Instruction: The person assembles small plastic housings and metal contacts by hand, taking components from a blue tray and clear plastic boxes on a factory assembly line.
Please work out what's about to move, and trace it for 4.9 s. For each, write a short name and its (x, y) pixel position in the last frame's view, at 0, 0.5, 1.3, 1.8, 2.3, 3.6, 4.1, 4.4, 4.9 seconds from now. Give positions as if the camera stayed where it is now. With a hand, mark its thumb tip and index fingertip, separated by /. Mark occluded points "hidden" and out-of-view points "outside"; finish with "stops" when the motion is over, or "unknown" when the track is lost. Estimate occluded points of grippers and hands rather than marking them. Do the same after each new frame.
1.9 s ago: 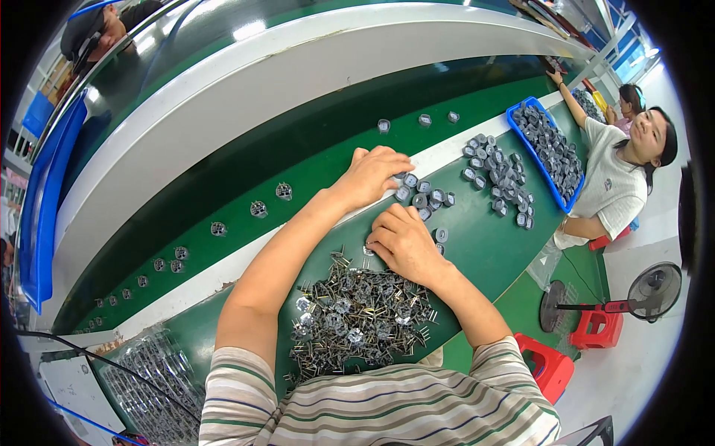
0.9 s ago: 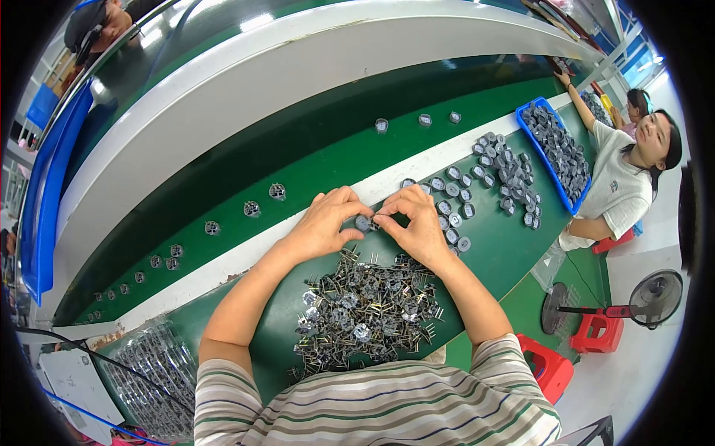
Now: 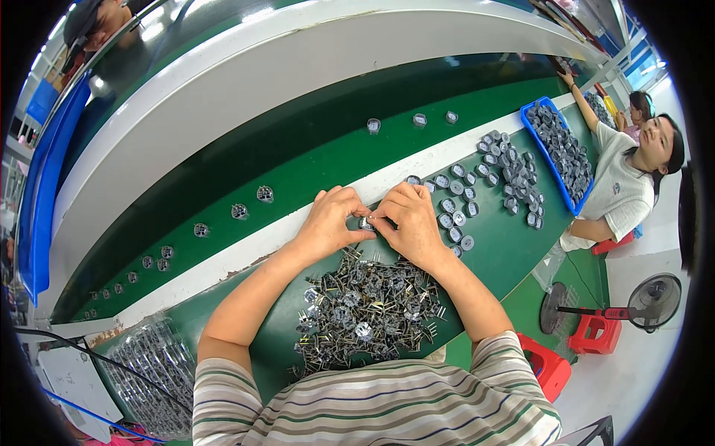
grey plastic housing: (366, 224) (353, 224) (341, 273) (294, 190) hidden (273, 214) stops
grey plastic housing: (373, 126) (373, 126) (373, 126) (373, 126) (348, 142) (381, 219) (380, 218) (381, 222) (372, 206)
pronged metal contact: (366, 223) (353, 223) (340, 273) (294, 189) hidden (273, 213) stops
pronged metal contact: hidden hidden hidden (387, 239) (386, 242) (392, 216) (401, 216) (385, 225) (374, 207)
left hand: (369, 238)/(361, 217) (373, 245)/(366, 225) (375, 235)/(370, 217) (314, 178)/(304, 165) (351, 148)/(349, 133) (384, 231)/(376, 206) (382, 234)/(380, 208) (379, 234)/(377, 213) (372, 218)/(368, 199)
right hand: (376, 220)/(380, 217) (379, 228)/(384, 223) (382, 237)/(383, 224) (390, 233)/(395, 224) (394, 233)/(394, 225) (394, 213)/(402, 209) (402, 214)/(408, 211) (388, 219)/(394, 216) (391, 228)/(392, 216)

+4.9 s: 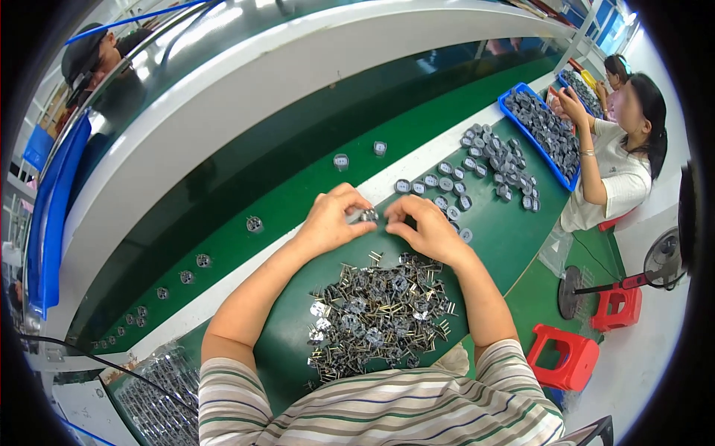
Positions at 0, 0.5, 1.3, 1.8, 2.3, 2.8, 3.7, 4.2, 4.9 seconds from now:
grey plastic housing: (368, 216) (339, 218) (251, 225) stops
grey plastic housing: (341, 162) (335, 164) (380, 225) (379, 223) (339, 218) (281, 211) stops
grey plastic housing: hidden hidden hidden (416, 188) (393, 210) (390, 214) (381, 225) (381, 227) (341, 180)
grey plastic housing: (402, 186) (402, 186) (402, 186) (402, 186) (378, 212) (375, 221) (366, 227) (365, 228) (338, 260)
pronged metal contact: (368, 214) (324, 218) (251, 223) stops
pronged metal contact: hidden (394, 224) (382, 223) (377, 224) (323, 222) (264, 220) stops
pronged metal contact: hidden hidden hidden hidden hidden (374, 264) (391, 224) (383, 225) (342, 179)
left hand: (369, 229)/(364, 211) (337, 176)/(329, 153) (380, 242)/(371, 224) (378, 240)/(371, 223) (335, 203)/(332, 176) (372, 235)/(378, 211) (382, 239)/(379, 220) (382, 239)/(379, 222) (337, 191)/(329, 175)
right hand: (389, 235)/(389, 223) (398, 231)/(400, 228) (384, 226)/(388, 221) (383, 226)/(388, 220) (394, 217)/(392, 201) (378, 269)/(378, 263) (391, 222)/(395, 219) (388, 224)/(394, 220) (378, 250)/(377, 238)

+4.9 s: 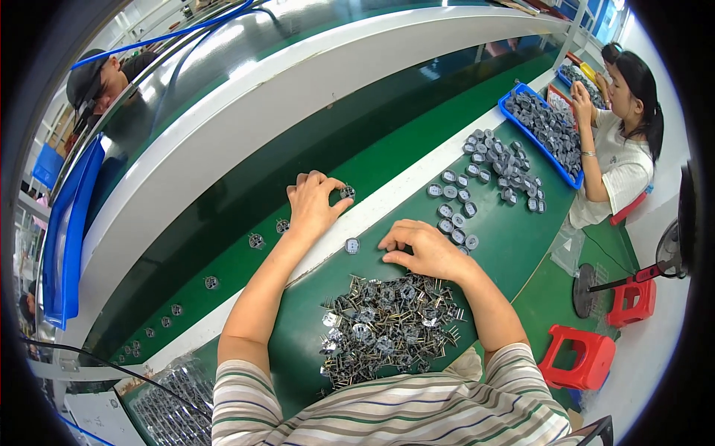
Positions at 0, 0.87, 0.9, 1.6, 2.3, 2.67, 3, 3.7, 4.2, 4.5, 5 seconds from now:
grey plastic housing: hidden (383, 243) (381, 238) (387, 232) (386, 234) (385, 234) (384, 237) (384, 235) (344, 200) (329, 206) (297, 220)
grey plastic housing: (347, 193) (268, 250) stops
grey plastic housing: (352, 245) (352, 245) (352, 245) (352, 245) (352, 245) (352, 245) (352, 245) (352, 245) (352, 245) (352, 245) (370, 234)
pronged metal contact: (347, 192) (268, 249) stops
pronged metal contact: hidden (413, 251) (414, 247) (406, 234) (406, 217) (416, 223) (413, 223) (385, 234) (344, 198) (329, 205) (297, 218)
pronged metal contact: hidden hidden hidden (411, 250) (411, 250) (411, 250) (411, 250) (411, 250) (408, 254) (400, 235) (403, 239)
left hand: (346, 203)/(337, 188) (377, 265)/(383, 249) (377, 259)/(382, 242) (390, 248)/(381, 227) (385, 249)/(387, 228) (389, 255)/(382, 227) (386, 254)/(388, 229) (389, 250)/(379, 231) (350, 214)/(342, 201) (337, 227)/(345, 209) (377, 250)/(382, 227)
right hand: (387, 259)/(386, 247) (411, 246)/(414, 241) (411, 244)/(413, 240) (406, 232)/(407, 228) (411, 224)/(413, 216) (413, 228)/(412, 219) (415, 223)/(413, 217) (392, 233)/(396, 228) (410, 245)/(413, 237) (408, 235)/(415, 232) (407, 238)/(407, 231)

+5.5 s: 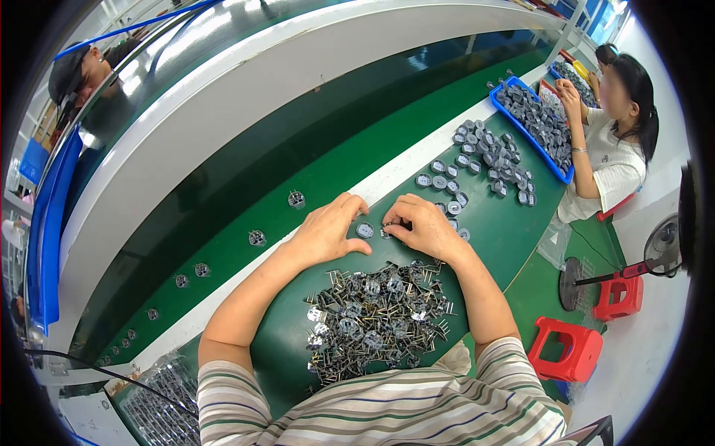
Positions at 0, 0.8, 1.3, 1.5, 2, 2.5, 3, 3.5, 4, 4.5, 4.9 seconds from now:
grey plastic housing: (364, 231) (364, 231) (377, 235) (371, 226) (373, 227) (310, 184) (298, 192) stops
grey plastic housing: hidden hidden hidden hidden hidden (439, 207) (375, 216) (364, 223) (378, 232) stops
grey plastic housing: hidden hidden hidden hidden hidden (436, 223) (390, 218) (375, 213) (362, 228) stops
pronged metal contact: (384, 232) (389, 208) (388, 211) (376, 223) (373, 226) (310, 182) (298, 191) stops
pronged metal contact: hidden (408, 240) (408, 240) (408, 240) (408, 240) (408, 240) (400, 246) (405, 208) (395, 226) (379, 232) (375, 232)
left hand: (366, 242)/(363, 216) (361, 238)/(376, 222) (378, 249)/(387, 232) (373, 239)/(374, 208) (375, 240)/(374, 200) (316, 192)/(305, 163) (374, 233)/(375, 208) (368, 234)/(363, 212) (366, 244)/(373, 225) (379, 248)/(372, 226) (379, 248)/(373, 228)
right hand: (389, 229)/(393, 224) (396, 203)/(401, 202) (393, 208)/(398, 204) (382, 222)/(388, 217) (379, 223)/(384, 220) (436, 217)/(436, 200) (404, 252)/(408, 239) (414, 220)/(421, 215) (400, 224)/(404, 219) (385, 230)/(391, 226) (384, 230)/(392, 228)

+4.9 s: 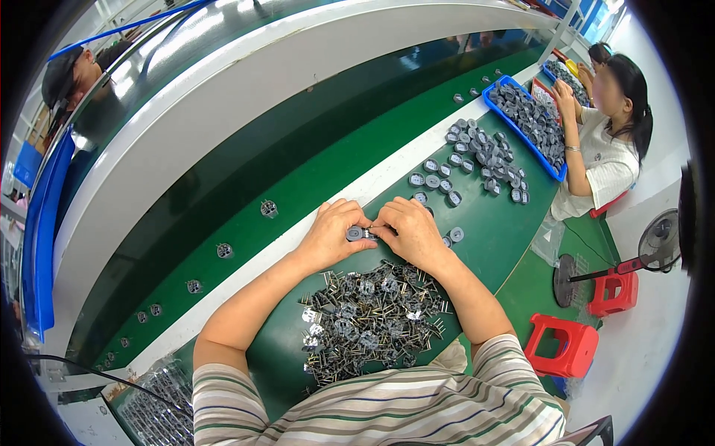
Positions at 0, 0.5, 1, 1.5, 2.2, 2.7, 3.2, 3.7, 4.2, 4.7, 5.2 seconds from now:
grey plastic housing: (369, 233) (342, 200) (285, 193) stops
grey plastic housing: (354, 233) (339, 239) (339, 239) (352, 220) (355, 222) (359, 224) (366, 234) (366, 235) (333, 195) (298, 198) (298, 198)
grey plastic housing: hidden hidden hidden hidden hidden hidden hidden hidden (422, 196) (364, 233) (351, 225)
pronged metal contact: (369, 232) (342, 198) (285, 191) stops
pronged metal contact: hidden hidden hidden (390, 240) (385, 225) (390, 229) (367, 232) (365, 234) (332, 194) (298, 197) (298, 197)
pronged metal contact: hidden hidden hidden (384, 264) (384, 264) (384, 264) (384, 264) (384, 264) (384, 264) (384, 263) (401, 223)
left hand: (372, 248)/(366, 228) (347, 212)/(340, 198) (335, 255)/(349, 227) (364, 226)/(360, 217) (363, 237)/(355, 214) (367, 239)/(356, 217) (371, 245)/(361, 225) (369, 246)/(360, 226) (340, 207)/(329, 195) (366, 247)/(374, 217) (364, 240)/(363, 218)
right hand: (377, 230)/(384, 228) (413, 197)/(416, 192) (389, 238)/(390, 225) (385, 235)/(383, 230) (395, 232)/(388, 227) (389, 232)/(392, 220) (375, 229)/(378, 225) (374, 231)/(383, 229) (415, 207)/(418, 193) (388, 262)/(387, 252) (404, 225)/(399, 217)

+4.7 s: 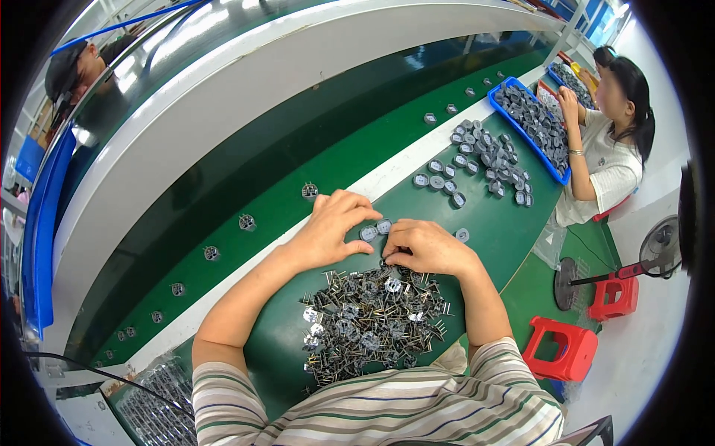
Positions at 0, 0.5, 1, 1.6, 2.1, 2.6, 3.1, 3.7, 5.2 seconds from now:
grey plastic housing: (383, 227) (370, 226) (373, 235) (372, 235) (354, 207) (321, 200) (290, 195) stops
grey plastic housing: (368, 233) (354, 225) (358, 235) (349, 238) (342, 240) (342, 240) (359, 234) (354, 237) (367, 238)
pronged metal contact: (387, 263) (405, 223) (383, 230) (373, 233) (354, 204) (323, 198) (291, 193) stops
pronged metal contact: hidden hidden hidden hidden hidden (413, 233) (381, 234) (386, 230) (368, 236)
left hand: (369, 247)/(377, 217) (367, 240)/(367, 218) (374, 246)/(370, 229) (374, 247)/(366, 230) (356, 219)/(350, 205) (330, 226)/(333, 194) (365, 251)/(352, 225) (370, 242)/(362, 233) (368, 253)/(363, 231)
right hand: (391, 262)/(390, 252) (408, 225)/(403, 217) (388, 224)/(389, 217) (381, 229)/(386, 225) (417, 217)/(417, 201) (420, 235)/(414, 223) (388, 238)/(379, 225) (391, 240)/(385, 215) (376, 234)/(383, 230)

